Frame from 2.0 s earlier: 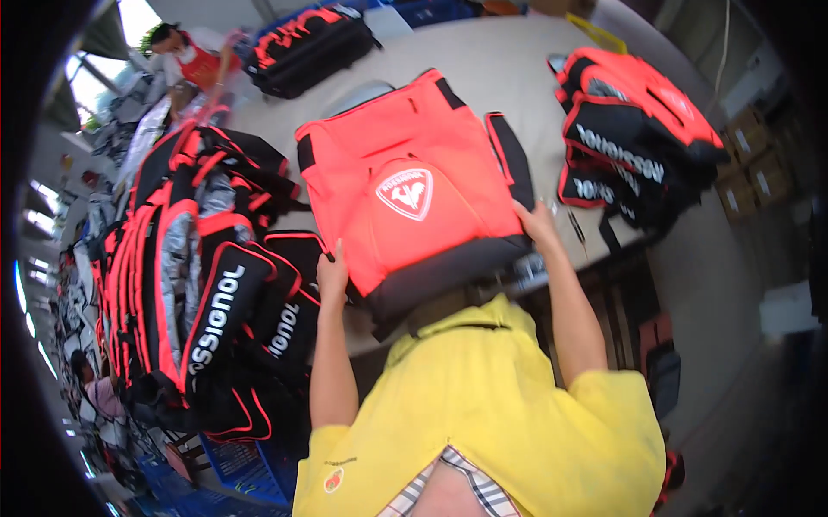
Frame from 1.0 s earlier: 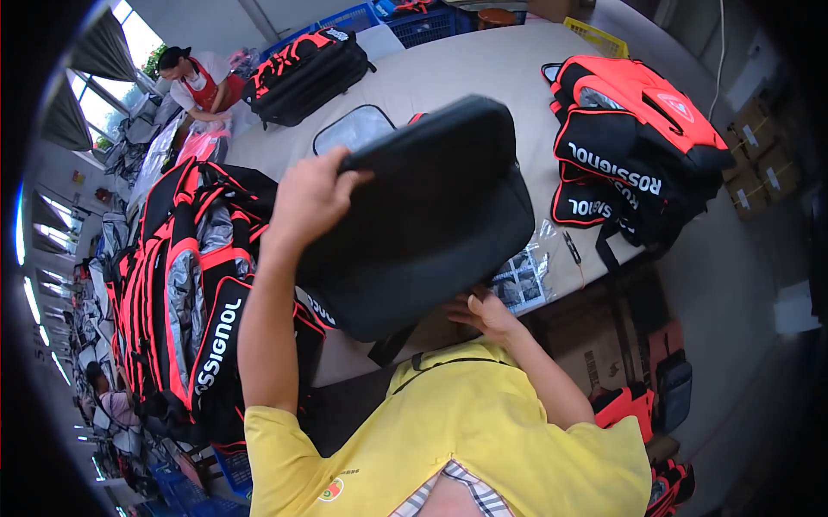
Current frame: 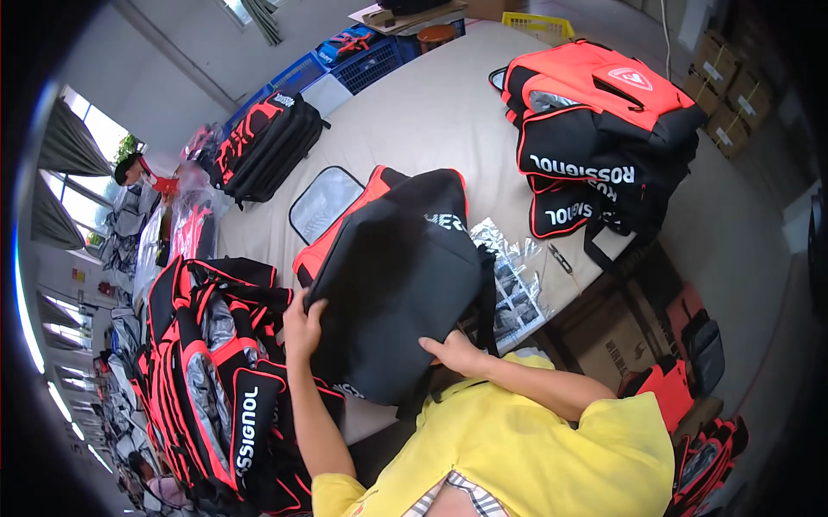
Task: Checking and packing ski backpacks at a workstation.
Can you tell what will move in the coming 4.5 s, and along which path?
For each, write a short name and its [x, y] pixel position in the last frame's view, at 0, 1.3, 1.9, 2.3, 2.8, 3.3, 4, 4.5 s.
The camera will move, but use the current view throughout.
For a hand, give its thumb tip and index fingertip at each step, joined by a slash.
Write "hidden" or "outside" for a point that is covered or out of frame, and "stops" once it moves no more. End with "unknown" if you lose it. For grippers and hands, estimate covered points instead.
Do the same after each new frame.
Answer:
neon red and black Rossignol ski backpack: [391, 278] [316, 298] [278, 309] [364, 281] [362, 261] [359, 271] [358, 284] [343, 275]
left hand: [323, 301]/[316, 294] [441, 379]/[446, 351] [443, 376]/[441, 349] [356, 294]/[342, 285] [367, 322]/[355, 307] [365, 315]/[352, 301] [372, 298]/[374, 289] [373, 343]/[374, 338]
right hand: [421, 339]/[419, 336] [370, 474]/[284, 449] [355, 482]/[266, 447] [415, 254]/[412, 232] [443, 267]/[439, 243] [437, 258]/[432, 236] [413, 256]/[418, 252] [444, 257]/[445, 259]

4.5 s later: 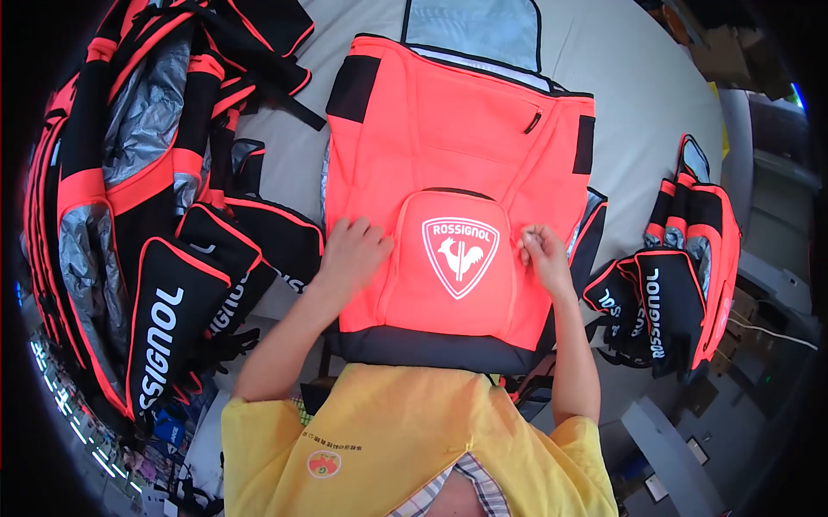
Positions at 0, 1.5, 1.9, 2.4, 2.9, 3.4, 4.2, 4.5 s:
neon red and black Rossignol ski backpack: [458, 209] [404, 234] [422, 242] [472, 208] [480, 194] [479, 201] [504, 261] [522, 257]
left hand: [376, 253]/[381, 246] [370, 331]/[337, 302] [464, 343]/[436, 305] [519, 313]/[517, 281] [513, 313]/[515, 284] [505, 327]/[514, 300] [395, 375]/[395, 372] [509, 379]/[521, 373]
right hand: [526, 235]/[522, 235] [441, 327]/[459, 270] [453, 318]/[459, 260] [474, 281]/[471, 264] [512, 298]/[506, 269] [487, 300]/[503, 287] [549, 348]/[551, 336] [542, 328]/[540, 296]

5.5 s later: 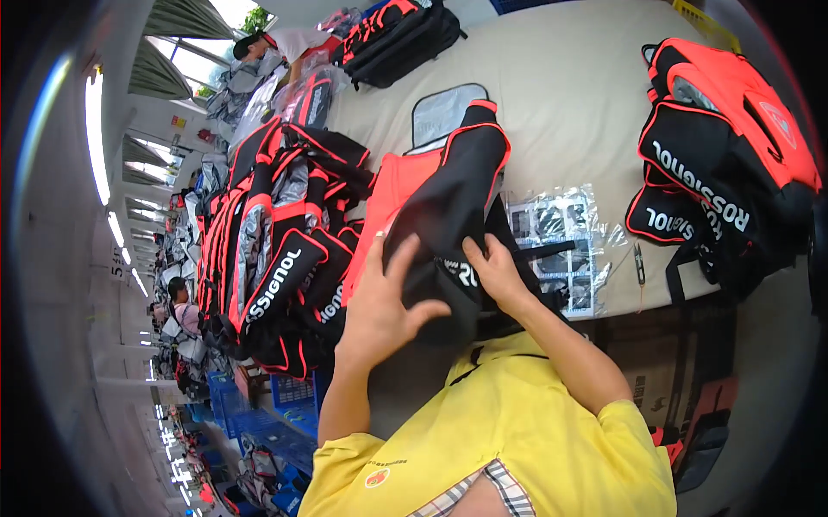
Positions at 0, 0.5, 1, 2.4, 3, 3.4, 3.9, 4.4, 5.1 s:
neon red and black Rossignol ski backpack: [437, 226] [434, 225] [437, 233] [456, 227] [456, 226] [471, 215] [477, 217] stops
left hand: [427, 294]/[414, 244] [370, 294]/[385, 279] [375, 308]/[392, 296] [427, 319]/[432, 291] [426, 315]/[434, 292] [439, 277]/[423, 254] [444, 295]/[435, 276] stops
right hand: [465, 241]/[463, 238] [480, 231]/[482, 254] [491, 233]/[472, 249] [556, 282]/[556, 264] [598, 298]/[600, 272] [516, 266]/[536, 233] [516, 284]/[536, 251] [515, 287]/[536, 255] [520, 281]/[539, 248]

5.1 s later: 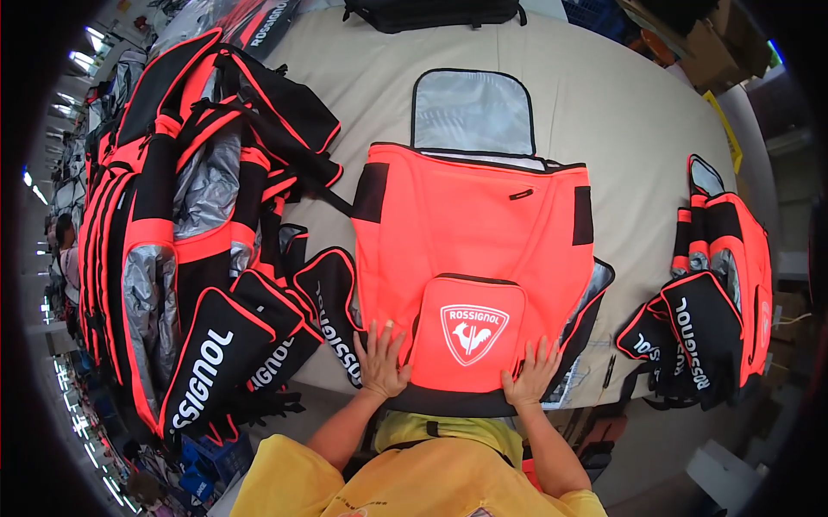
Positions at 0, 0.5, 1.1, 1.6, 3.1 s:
left hand: [412, 364]/[401, 332] [408, 365]/[397, 334] [394, 303]/[388, 280] [462, 224]/[464, 210] [464, 217]/[454, 217]
right hand: [501, 368]/[531, 340] [498, 371]/[527, 343] [554, 333]/[561, 312] [496, 225]/[494, 213] [510, 297]/[545, 276]

